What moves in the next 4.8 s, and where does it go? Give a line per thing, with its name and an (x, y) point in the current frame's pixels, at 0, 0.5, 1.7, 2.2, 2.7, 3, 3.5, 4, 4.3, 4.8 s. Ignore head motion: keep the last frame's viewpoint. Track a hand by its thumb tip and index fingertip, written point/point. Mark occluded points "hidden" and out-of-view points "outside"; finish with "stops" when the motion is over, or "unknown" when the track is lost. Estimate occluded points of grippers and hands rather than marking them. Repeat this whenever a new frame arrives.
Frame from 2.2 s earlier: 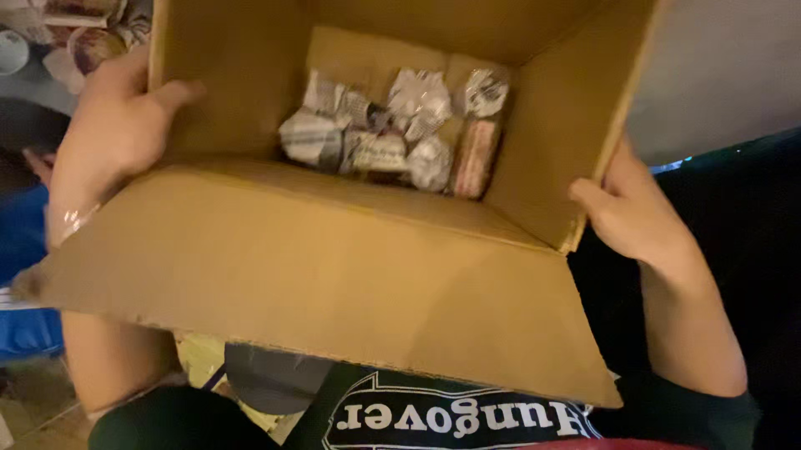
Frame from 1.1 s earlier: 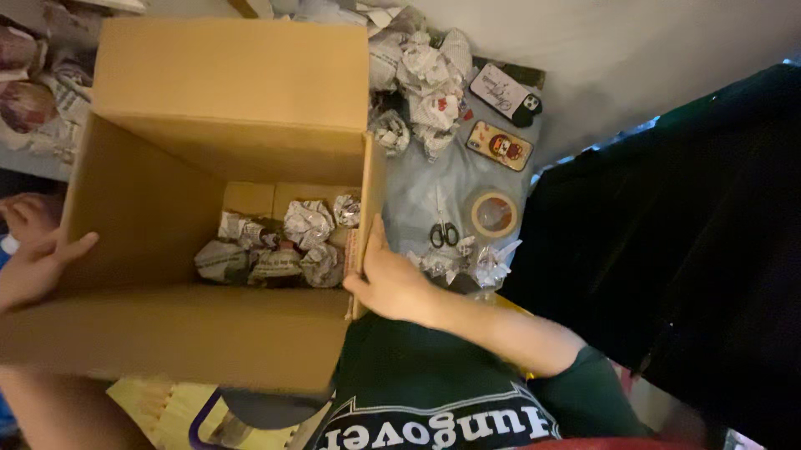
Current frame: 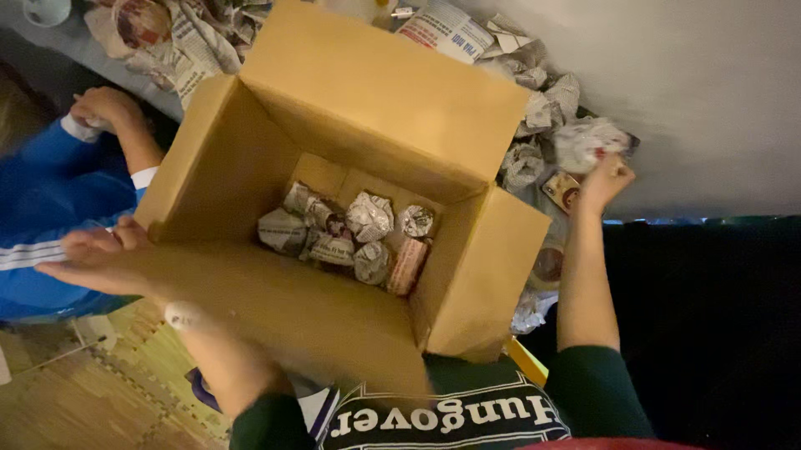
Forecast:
open cardboard box: (344, 212) (335, 214) (338, 196) stops
newspaper bundle with red and blue print: (588, 144) (423, 173) (419, 188) (341, 189) (379, 209) (378, 217) (392, 226) (387, 219) (389, 224) (384, 216)
left hand: (63, 297)/(103, 243) (46, 263)/(144, 250) (408, 198)/(413, 159) (330, 183)/(327, 173) (374, 199)/(381, 188) (377, 194)/(385, 183) (391, 217)/(400, 193) (398, 211)/(396, 177) (395, 218)/(388, 187) (394, 175)/(385, 169)
right hand: (619, 142)/(628, 148) (452, 170)/(458, 139) (434, 178)/(440, 151) (435, 178)/(439, 165) (436, 182)/(438, 173) (439, 183)/(440, 175) (438, 186)/(439, 182) (437, 187)/(438, 184) (435, 186)/(437, 182) (554, 146)/(565, 135)

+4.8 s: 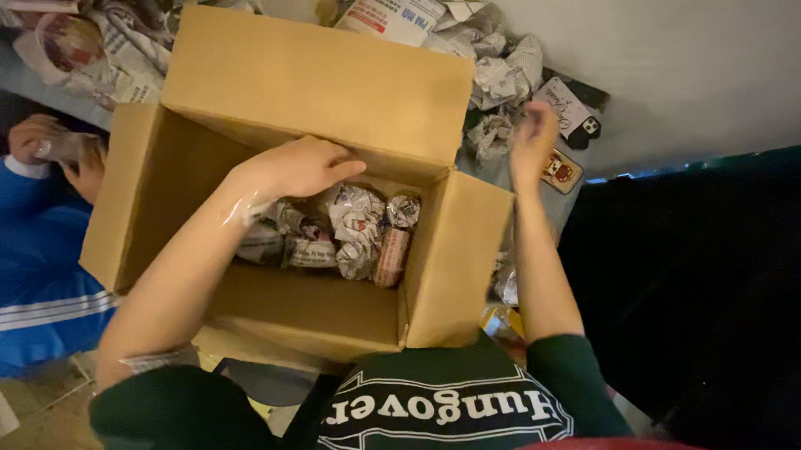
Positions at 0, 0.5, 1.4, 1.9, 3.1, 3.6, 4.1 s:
small newspaper-wrapped bundle: (492, 135) (511, 128) (291, 181) (315, 205) (306, 209) stops
oblong newspaper-wrapped bundle: (285, 215) hidden hidden hidden hidden (372, 183) hidden
left hand: (355, 172)/(347, 167) (342, 170)/(343, 159) (307, 213)/(273, 161) (320, 219)/(331, 189) (253, 188)/(252, 194) (354, 173)/(350, 184) (400, 210)/(401, 204)
right hand: (519, 118)/(529, 105) (505, 140)/(522, 126) (386, 193)/(390, 179) (396, 189)/(396, 185) stops

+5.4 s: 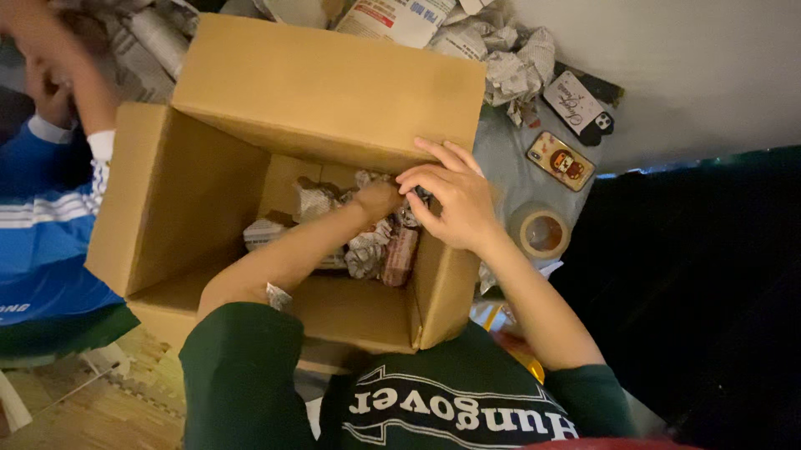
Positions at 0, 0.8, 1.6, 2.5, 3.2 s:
crumpled newspaper bundle: (506, 76) (505, 76) (458, 81) (338, 198) (323, 195)
left hand: (400, 195)/(402, 192) (362, 189)/(365, 176) (378, 133)/(389, 158) (338, 183)/(341, 182) (353, 205)/(354, 174)
right hand: (409, 190)/(409, 188) (487, 112)/(499, 70) (497, 116)/(485, 97) (398, 169)/(387, 120) (394, 166)/(390, 134)

